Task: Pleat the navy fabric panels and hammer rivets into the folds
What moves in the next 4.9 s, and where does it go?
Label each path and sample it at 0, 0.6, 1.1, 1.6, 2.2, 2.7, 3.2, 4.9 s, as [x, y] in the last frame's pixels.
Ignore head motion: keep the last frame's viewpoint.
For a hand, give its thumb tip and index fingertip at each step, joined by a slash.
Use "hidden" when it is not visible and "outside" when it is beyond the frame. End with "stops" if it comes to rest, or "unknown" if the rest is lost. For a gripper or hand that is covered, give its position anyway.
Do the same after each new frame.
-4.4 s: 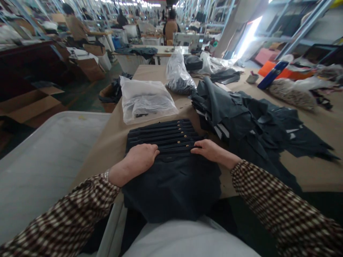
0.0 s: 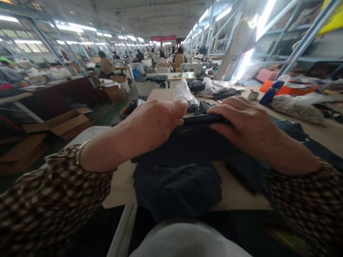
navy fabric panel: [185, 143] [173, 191] [178, 187] [194, 182] stops
navy fabric panel: hidden hidden hidden hidden [233, 139] [235, 133] [249, 118] [198, 157]
left hand: [180, 121]/[176, 123] [174, 164]/[171, 167] [174, 162]/[174, 165] [177, 176]/[189, 174] [177, 176]/[189, 174] [177, 177]/[189, 174] [183, 174]/[189, 175] [188, 153]/[199, 156]
right hand: [212, 126]/[207, 117] [199, 162]/[202, 167] [195, 163]/[197, 166] [236, 123]/[233, 121] [227, 119]/[227, 118] [214, 129]/[213, 121] [266, 85]/[256, 87] [207, 136]/[200, 138]

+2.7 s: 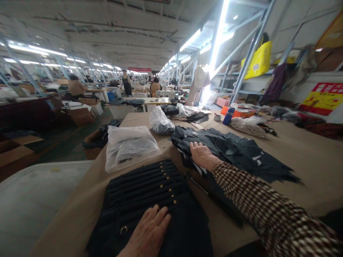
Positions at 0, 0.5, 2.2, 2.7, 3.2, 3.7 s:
navy fabric panel: [210, 157] [218, 144] [175, 197] [171, 188] outside outside
left hand: [156, 227]/[171, 217] [162, 222]/[170, 221] [161, 207]/[175, 208] [152, 191]/[155, 194] [149, 227]/[149, 231] [148, 216]/[144, 218]
right hand: [191, 154]/[189, 146] [224, 116]/[217, 117] [183, 171]/[177, 172] [205, 216]/[192, 188] [185, 220]/[187, 223] [177, 203]/[182, 209]

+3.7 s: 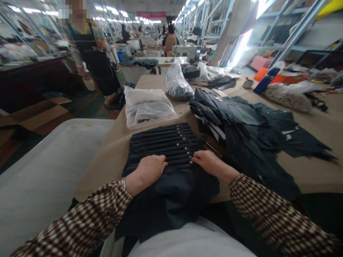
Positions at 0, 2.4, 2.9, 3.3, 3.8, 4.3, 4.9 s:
navy fabric panel: [171, 196] [180, 188] [180, 188] [180, 188] hidden hidden hidden
navy fabric panel: hidden [247, 136] [242, 143] [229, 161] [173, 207] [172, 203] [177, 200]
right hand: [192, 158]/[195, 163] [239, 111]/[231, 110] unknown

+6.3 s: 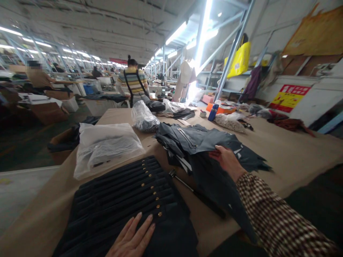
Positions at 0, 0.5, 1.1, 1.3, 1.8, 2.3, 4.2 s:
navy fabric panel: [212, 157] [204, 157] [210, 160] [199, 166] outside outside hidden
left hand: [147, 251]/[155, 227] [144, 255]/[157, 226] outside/[155, 227] [134, 234]/[141, 212] outside [104, 251]/outside [138, 209]/[158, 196]
right hand: [215, 146]/[211, 151] [188, 135]/[189, 135] [197, 123]/[192, 121] [191, 135]/[187, 132] outside/[160, 225] [166, 217]/[172, 222] [181, 131]/[182, 132]

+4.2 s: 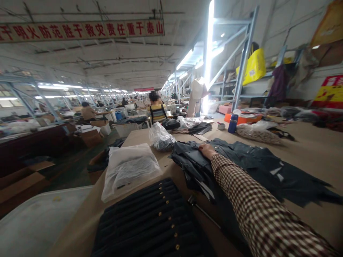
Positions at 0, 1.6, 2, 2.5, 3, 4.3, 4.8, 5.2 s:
navy fabric panel: [206, 164] [173, 201] hidden hidden hidden hidden hidden hidden
navy fabric panel: hidden hidden hidden hidden hidden hidden [207, 164] [210, 154]
left hand: [154, 247]/[176, 232] outside/[147, 241] outside outside outside unknown
right hand: [197, 149]/[199, 149] [178, 169]/[176, 169] outside outside outside [198, 151]/[199, 150] [193, 147]/[195, 148] [217, 132]/[212, 136]

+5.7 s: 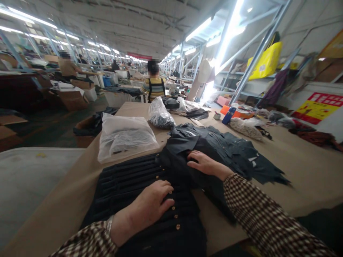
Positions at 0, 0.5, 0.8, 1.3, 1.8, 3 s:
navy fabric panel: [190, 161] [196, 166] [193, 174] [186, 181] [186, 175] outside
navy fabric panel: hidden hidden [203, 151] [204, 155] hidden [198, 164]
left hand: [171, 200]/[175, 193] [162, 203]/[165, 197] [155, 198]/[159, 194] [154, 201]/[156, 197] [144, 204]/[150, 189] outside
right hand: [189, 162]/[188, 160] [197, 138]/[197, 135] [193, 181]/[185, 176] [189, 162]/[189, 161] [209, 159]/[207, 158] [185, 229]/[190, 236]

